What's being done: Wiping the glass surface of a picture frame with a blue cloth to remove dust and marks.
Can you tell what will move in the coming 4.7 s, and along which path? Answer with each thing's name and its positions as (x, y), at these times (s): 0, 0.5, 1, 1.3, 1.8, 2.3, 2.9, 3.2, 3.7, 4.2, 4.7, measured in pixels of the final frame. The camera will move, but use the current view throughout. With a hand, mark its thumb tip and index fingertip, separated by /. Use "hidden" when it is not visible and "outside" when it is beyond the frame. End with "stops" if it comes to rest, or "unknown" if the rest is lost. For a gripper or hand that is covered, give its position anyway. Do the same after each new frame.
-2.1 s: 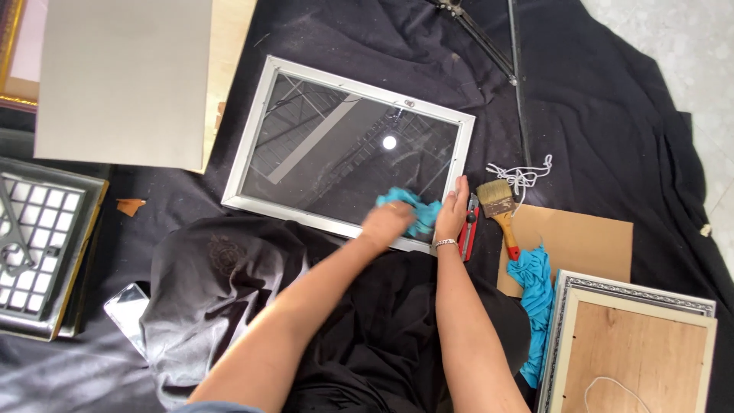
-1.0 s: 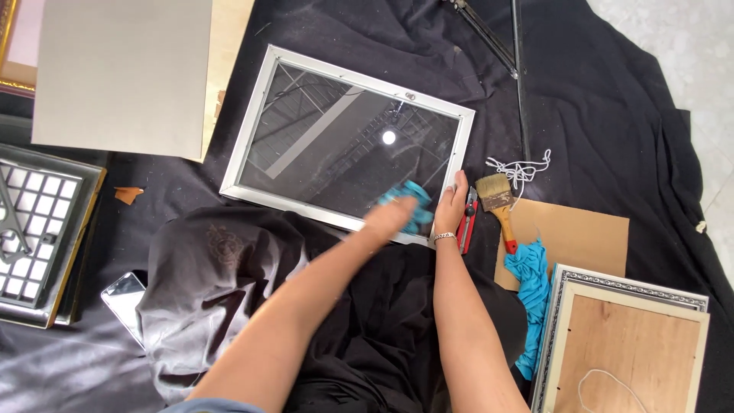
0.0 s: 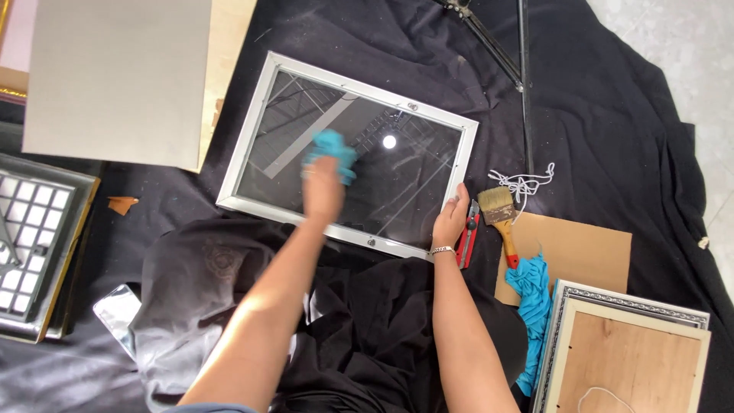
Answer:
small blue wiping cloth: (331, 156) (417, 185) (277, 128) (380, 147) (388, 150) (314, 108) (323, 107) (397, 131) (415, 141) (283, 135) (427, 204)
left hand: (333, 178)/(334, 163) (402, 196)/(416, 186) (271, 147)/(275, 134) (380, 170)/(387, 152) (368, 161)/(380, 146) (312, 126)/(316, 111) (327, 122)/(337, 101) (403, 139)/(412, 125) (402, 154)/(416, 141) (287, 157)/(286, 135) (425, 219)/(439, 211)

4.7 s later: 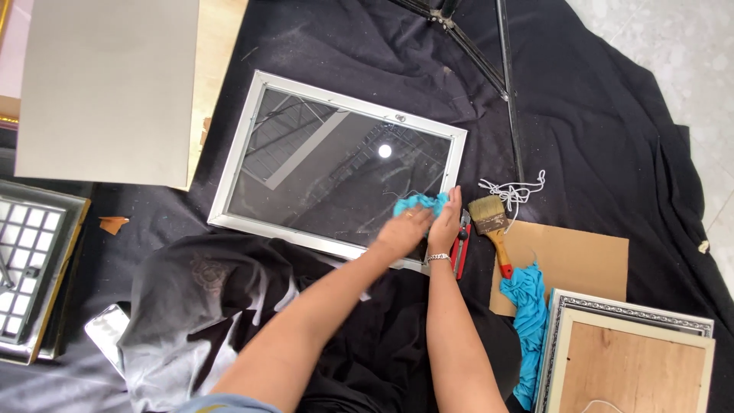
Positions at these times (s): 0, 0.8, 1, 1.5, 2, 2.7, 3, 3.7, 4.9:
small blue wiping cloth: (420, 208) (332, 185) (406, 219) (303, 199) (314, 201) (251, 190) (310, 197) (258, 189) (304, 183)
left hand: (418, 222)/(432, 214) (334, 203)/(334, 184) (404, 232)/(410, 221) (285, 210)/(298, 197) (302, 217)/(329, 198) (223, 200)/(218, 191) (226, 201)/(218, 193) (225, 199)/(217, 194) (233, 185)/(225, 179)
right hand: (450, 202)/(456, 184) (445, 201)/(459, 184) (447, 201)/(460, 185) (445, 202)/(457, 185) (383, 199)/(385, 184) (230, 197)/(225, 185) (310, 209)/(301, 200) (232, 199)/(233, 194) (280, 188)/(282, 177)

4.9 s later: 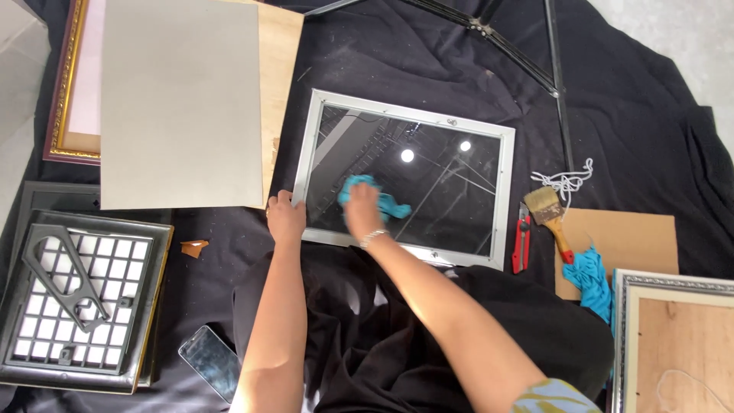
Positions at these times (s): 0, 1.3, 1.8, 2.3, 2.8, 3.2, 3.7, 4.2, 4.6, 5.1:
small blue wiping cloth: (370, 196) (328, 144) (362, 134) (453, 146) (428, 143) (474, 137) (401, 152) (438, 186) (420, 186) (362, 208)
left hand: (300, 205)/(291, 199) (298, 209)/(291, 191) (298, 209)/(289, 192) (300, 206)/(294, 191) (298, 206)/(292, 192) (299, 206)/(293, 192) (299, 208)/(292, 193) (298, 206)/(293, 191) (296, 207)/(294, 190) (288, 214)/(291, 196)
right hand: (346, 204)/(348, 192) (323, 153)/(319, 143) (366, 144)/(358, 132) (441, 160)/(446, 142) (426, 158)/(431, 140) (490, 139)/(495, 123) (382, 165)/(386, 145) (442, 197)/(433, 182) (410, 198)/(415, 177) (376, 215)/(366, 212)

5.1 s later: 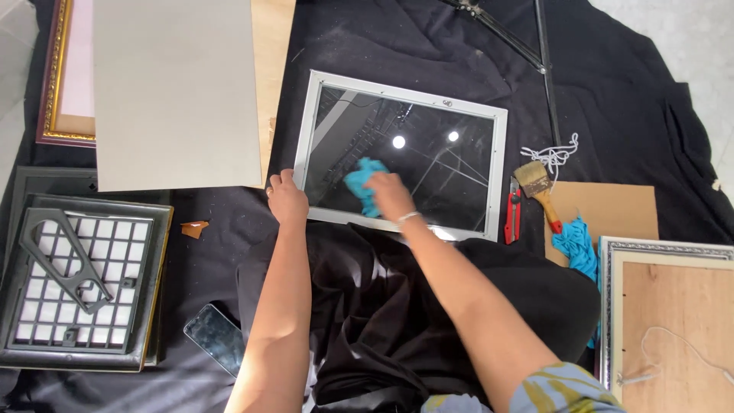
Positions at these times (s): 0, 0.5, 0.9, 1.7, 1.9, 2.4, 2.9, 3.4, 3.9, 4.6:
small blue wiping cloth: (368, 184) (471, 229) (487, 254) (487, 254) (487, 254) (487, 254) (487, 254) (487, 254) (471, 211) (385, 192)
left hand: (289, 194)/(292, 176) (311, 207)/(313, 194) (338, 249)/(345, 242) (381, 259)/(369, 252) (406, 241)/(404, 231) (372, 250)/(374, 238) (427, 227)/(419, 212) (364, 221)/(347, 199) (321, 173)/(316, 163) (308, 204)/(303, 180)
right hand: (377, 194)/(367, 191) (473, 220)/(466, 198) (515, 244)/(512, 230) (617, 290)/(605, 275) (538, 267)/(528, 253) (507, 231)/(497, 220) (508, 195)/(498, 187) (492, 220)/(487, 215) (459, 208)/(462, 185) (374, 207)/(374, 191)

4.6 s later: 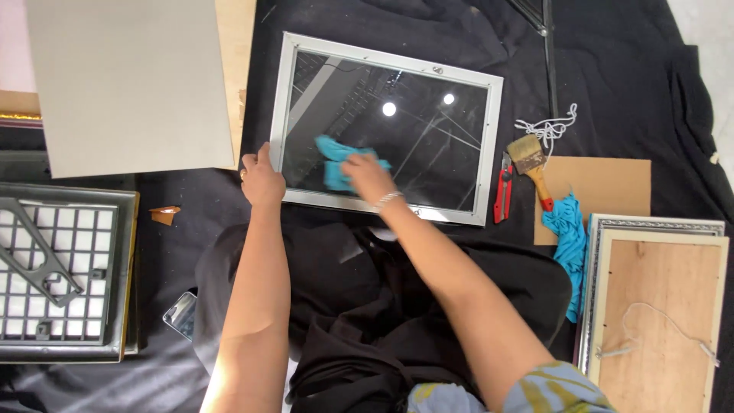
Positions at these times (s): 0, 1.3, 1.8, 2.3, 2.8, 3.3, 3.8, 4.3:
small blue wiping cloth: (346, 163) (478, 187) (320, 159) (441, 171) (448, 171) (386, 175) (400, 191) (408, 175)
left hand: (274, 174)/(267, 147) (288, 163)/(272, 146) (287, 159)/(272, 144) (290, 153)/(273, 136) (352, 127)/(328, 111) (271, 167)/(250, 153) (289, 183)/(276, 160) (295, 187)/(277, 165)
right hand: (343, 177)/(344, 160) (478, 206)/(477, 194) (317, 177)/(308, 160) (441, 186)/(438, 173) (447, 180)/(442, 168) (382, 175)/(376, 166) (399, 196)/(400, 182) (392, 178)/(391, 172)

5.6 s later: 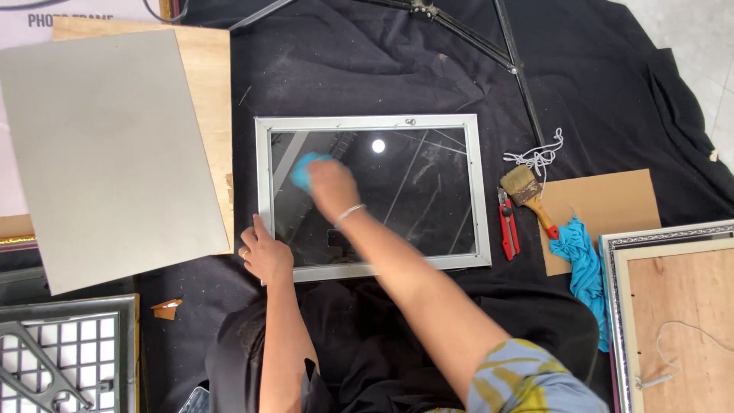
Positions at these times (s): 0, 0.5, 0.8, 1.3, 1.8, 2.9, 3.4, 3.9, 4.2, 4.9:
small blue wiping cloth: (310, 171) (443, 141) (294, 165) (324, 163) (332, 170) (279, 134) (459, 139) (284, 179) (414, 165) (297, 199)
left hand: (267, 250)/(257, 219) (281, 225)/(265, 204) (278, 224)/(262, 201) (287, 162)/(262, 145) (285, 219)/(261, 206) (264, 209)/(259, 185) stops
right hand: (315, 177)/(309, 168) (431, 146)/(443, 139) (292, 175)/(288, 164) (326, 174)/(320, 159) (338, 180)/(328, 161) (286, 146)/(276, 134) (458, 152)/(458, 137) (285, 200)/(276, 187) (419, 181)/(415, 171) (309, 206)/(307, 213)

